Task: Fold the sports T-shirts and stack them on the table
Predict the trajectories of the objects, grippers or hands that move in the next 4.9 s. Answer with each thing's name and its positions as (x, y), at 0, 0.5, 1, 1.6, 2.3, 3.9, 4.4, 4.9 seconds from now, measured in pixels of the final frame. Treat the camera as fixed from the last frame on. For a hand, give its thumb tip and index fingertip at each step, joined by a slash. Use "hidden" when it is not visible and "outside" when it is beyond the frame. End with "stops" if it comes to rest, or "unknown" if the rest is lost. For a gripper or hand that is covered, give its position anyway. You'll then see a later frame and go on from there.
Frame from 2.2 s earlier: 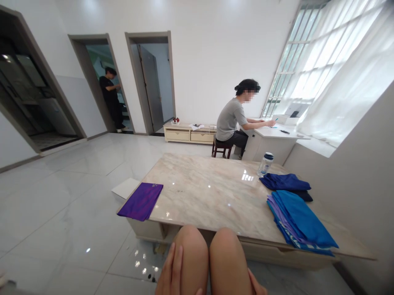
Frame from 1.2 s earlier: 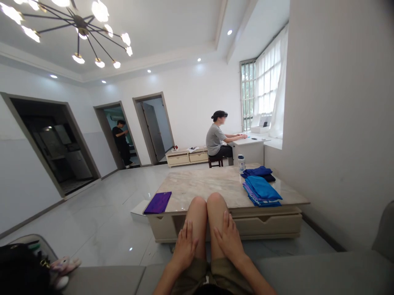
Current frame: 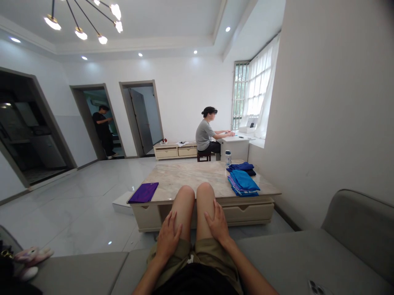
bright blue sports T-shirt with logos: (244, 181) (244, 181) (244, 181) (244, 181) (244, 181) (244, 181) (241, 176) (223, 155)
right hand: (207, 212)/(214, 200) (205, 213)/(213, 200) (205, 213)/(213, 201) (205, 213)/(213, 201) (206, 213)/(214, 201) (222, 211)/(222, 207) (242, 179)/(245, 180) (228, 137)/(228, 139)

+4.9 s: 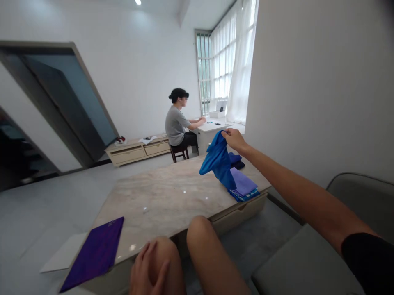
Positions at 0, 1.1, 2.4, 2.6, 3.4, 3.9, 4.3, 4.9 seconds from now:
bright blue sports T-shirt with logos: (219, 160) (163, 209) (185, 208) (182, 193) (175, 220) (175, 226) (179, 230) (172, 212)
left hand: (159, 254)/(154, 238) (127, 198)/(125, 200) (158, 207)/(154, 219) (169, 182)/(172, 193) (144, 240)/(145, 245) (162, 223)/(158, 219) (181, 220)/(179, 217) (124, 212)/(127, 211)
right hand: (221, 132)/(221, 136) (191, 178)/(192, 181) (190, 165)/(192, 169) unknown

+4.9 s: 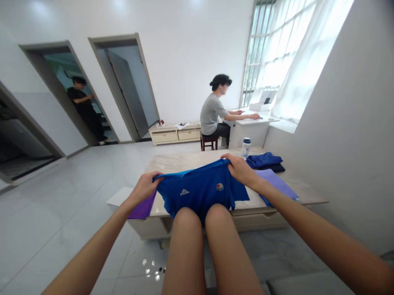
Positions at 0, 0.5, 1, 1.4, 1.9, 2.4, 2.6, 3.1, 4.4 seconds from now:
bright blue sports T-shirt with logos: (201, 188) (191, 208) (193, 192) (200, 171) (202, 185) (197, 190) (197, 199) (206, 193) (200, 203)
left hand: (164, 177)/(165, 176) (155, 196)/(157, 197) (163, 181)/(160, 185) (144, 140)/(149, 139) (147, 166)/(146, 170) (148, 173)/(149, 177) (159, 190)/(160, 188) (153, 198)/(154, 198) (160, 207)/(161, 212)
right hand: (229, 164)/(219, 158) (236, 188)/(233, 188) (227, 173)/(226, 168) (240, 106)/(231, 101) (259, 136)/(252, 135) (245, 147)/(243, 152) (242, 166)/(241, 175) (254, 160)/(249, 165) (241, 183)/(242, 189)

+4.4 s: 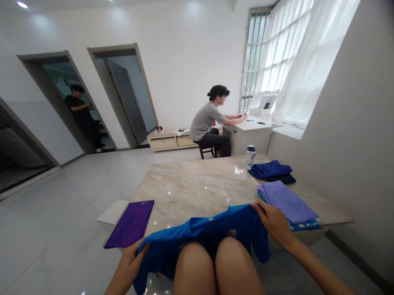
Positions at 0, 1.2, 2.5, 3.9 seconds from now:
bright blue sports T-shirt with logos: (203, 234) (205, 238) (207, 223) (205, 213)
left hand: (152, 241)/(155, 244) (129, 242)/(135, 235) (183, 225)/(179, 216) (185, 177)/(182, 173)
right hand: (251, 205)/(252, 210) (273, 202)/(264, 196) (230, 220)/(224, 212) (214, 173)/(216, 169)

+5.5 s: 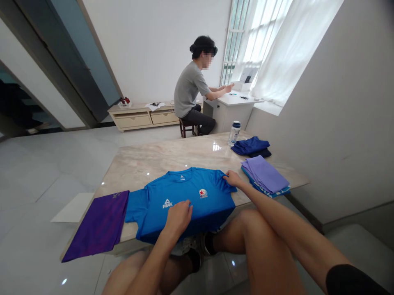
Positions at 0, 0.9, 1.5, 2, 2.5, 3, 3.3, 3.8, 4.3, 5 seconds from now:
bright blue sports T-shirt with logos: (190, 201) (183, 207) (185, 207) (191, 204) (189, 209) (190, 205) (190, 206) (190, 211) (186, 190) (188, 187)
left hand: (191, 204)/(191, 205) (136, 208)/(130, 203) (136, 205)/(135, 211) (167, 195)/(165, 190) (152, 195)/(149, 195) (159, 193)/(158, 193) (157, 194)/(156, 193) (157, 197)/(153, 200) (149, 151)/(147, 153) (158, 202)/(161, 194)
right hand: (223, 177)/(225, 178) (209, 172)/(210, 174) (216, 182)/(215, 184) (218, 185)/(217, 186) (220, 181)/(218, 177) (211, 179)/(212, 177) (213, 178)/(212, 178) (214, 175)/(214, 175) (202, 142)/(201, 144) (223, 181)/(218, 178)

